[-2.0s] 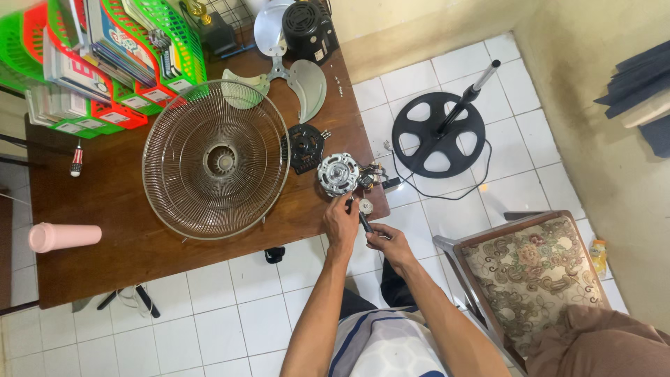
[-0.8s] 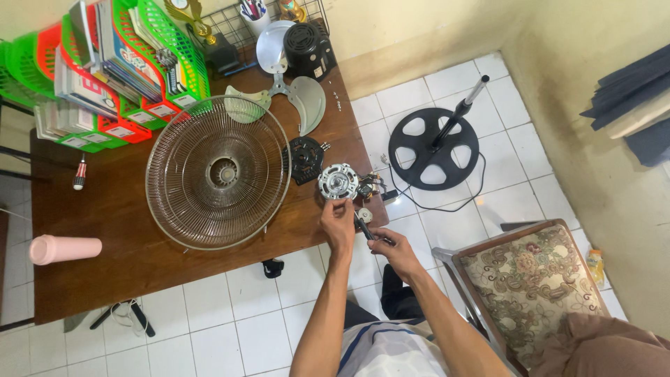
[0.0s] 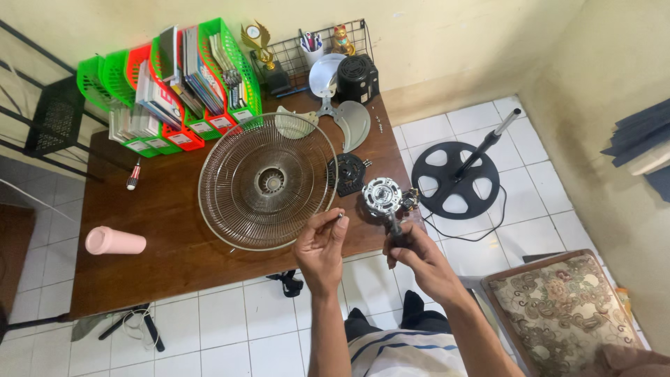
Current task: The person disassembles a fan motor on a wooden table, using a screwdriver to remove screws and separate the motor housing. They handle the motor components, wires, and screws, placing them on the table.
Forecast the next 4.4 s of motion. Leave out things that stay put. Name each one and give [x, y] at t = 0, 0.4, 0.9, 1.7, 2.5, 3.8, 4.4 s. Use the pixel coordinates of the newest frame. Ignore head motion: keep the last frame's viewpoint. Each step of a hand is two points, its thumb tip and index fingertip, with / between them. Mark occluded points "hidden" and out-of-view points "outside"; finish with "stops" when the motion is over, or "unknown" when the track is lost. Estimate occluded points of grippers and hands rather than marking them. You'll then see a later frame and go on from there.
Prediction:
black-handled screwdriver: [395, 225] [369, 216] [345, 231] [336, 248] [384, 217] [439, 185] [441, 184]
small metal screw: [341, 214] [328, 233] [318, 247] [305, 254] [351, 230] [407, 202] [414, 195]
left hand: [343, 221]/[338, 213] [326, 242]/[320, 227] [309, 258]/[294, 234] [293, 263]/[289, 255] [352, 233]/[346, 219] [414, 199]/[409, 182] [422, 190]/[416, 185]
right hand: [394, 251]/[392, 244] [349, 233]/[344, 231] [323, 247]/[319, 247] [311, 261]/[308, 257] [361, 227]/[354, 229] [419, 199]/[409, 201] [424, 192]/[417, 198]

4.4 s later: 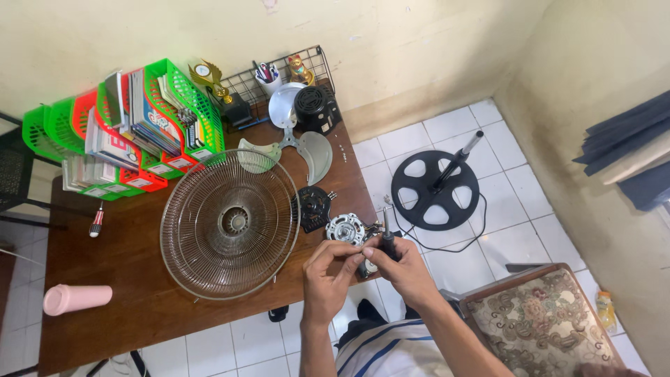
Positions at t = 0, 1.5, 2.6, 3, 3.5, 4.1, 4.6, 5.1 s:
black-handled screwdriver: [387, 239] [362, 157] [333, 159] [356, 163] [366, 159] [355, 192] [346, 244] [357, 315]
small metal screw: [362, 248] hidden hidden [336, 166] stops
left hand: [362, 255]/[356, 249] [344, 195]/[335, 192] [344, 199]/[338, 192] [342, 199]/[338, 195] [342, 187]/[338, 185] [367, 201]/[366, 190] [358, 255]/[352, 247] [378, 312]/[360, 305]
right hand: [369, 250]/[363, 254] [355, 166]/[357, 165] [332, 163]/[332, 160] [350, 169]/[356, 165] [372, 168]/[365, 167] [374, 202]/[365, 197] [370, 244]/[365, 244] [384, 280]/[376, 276]

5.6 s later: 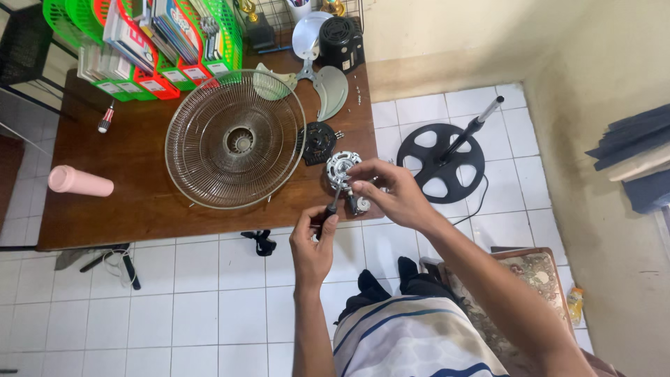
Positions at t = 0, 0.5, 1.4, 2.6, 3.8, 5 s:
black-handled screwdriver: [330, 210] [327, 215] [329, 206] [334, 199] stops
left hand: [335, 216]/[331, 213] [330, 219]/[331, 222] [329, 210]/[330, 204] [333, 202]/[334, 197] [334, 203]/[333, 197] [337, 198]/[333, 207]
right hand: [355, 187]/[350, 174] [344, 184]/[337, 151] [340, 162]/[338, 152] [341, 161]/[339, 151] [341, 160]/[339, 151] [338, 172]/[341, 146]

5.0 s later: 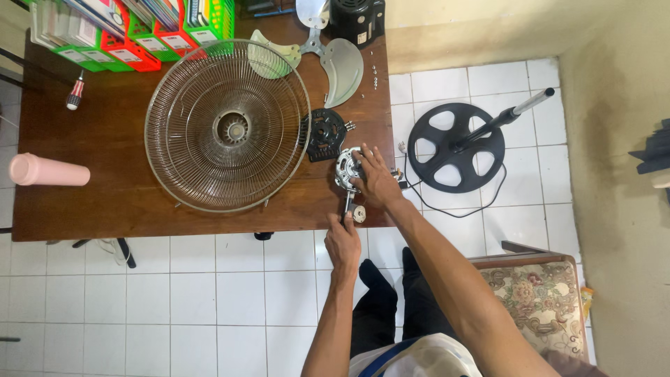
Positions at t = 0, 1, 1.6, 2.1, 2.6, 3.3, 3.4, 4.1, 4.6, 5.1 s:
left hand: [350, 214]/[344, 223] [348, 211]/[352, 228] [353, 220]/[344, 222] [350, 219]/[347, 229] [349, 216]/[348, 225] [343, 213]/[351, 231] [344, 214]/[351, 230] [350, 223]/[347, 224] [339, 222]/[346, 225] [350, 226]/[343, 228]
right hand: [351, 181]/[355, 151] [351, 184]/[351, 155] [352, 183]/[353, 154] [352, 185]/[352, 156] [352, 184]/[352, 156] [353, 183]/[355, 156] [353, 184]/[356, 154] [372, 204]/[360, 180] stops

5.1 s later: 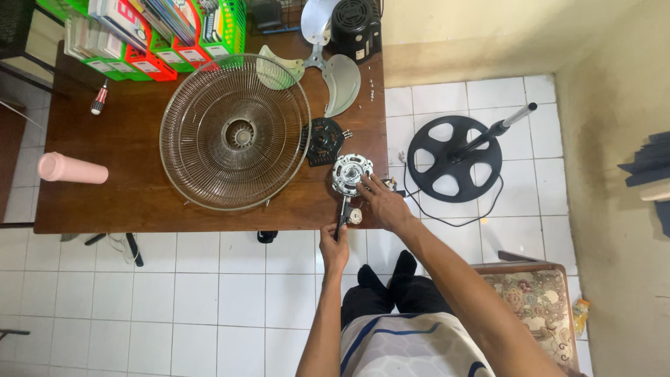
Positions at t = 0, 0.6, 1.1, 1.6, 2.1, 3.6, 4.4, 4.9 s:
right hand: [366, 206]/[357, 181] [375, 204]/[359, 184] [372, 204]/[358, 184] [373, 201]/[358, 188] [376, 204]/[359, 188] [365, 223]/[357, 190] [373, 208]/[358, 188] [370, 217]/[359, 189]

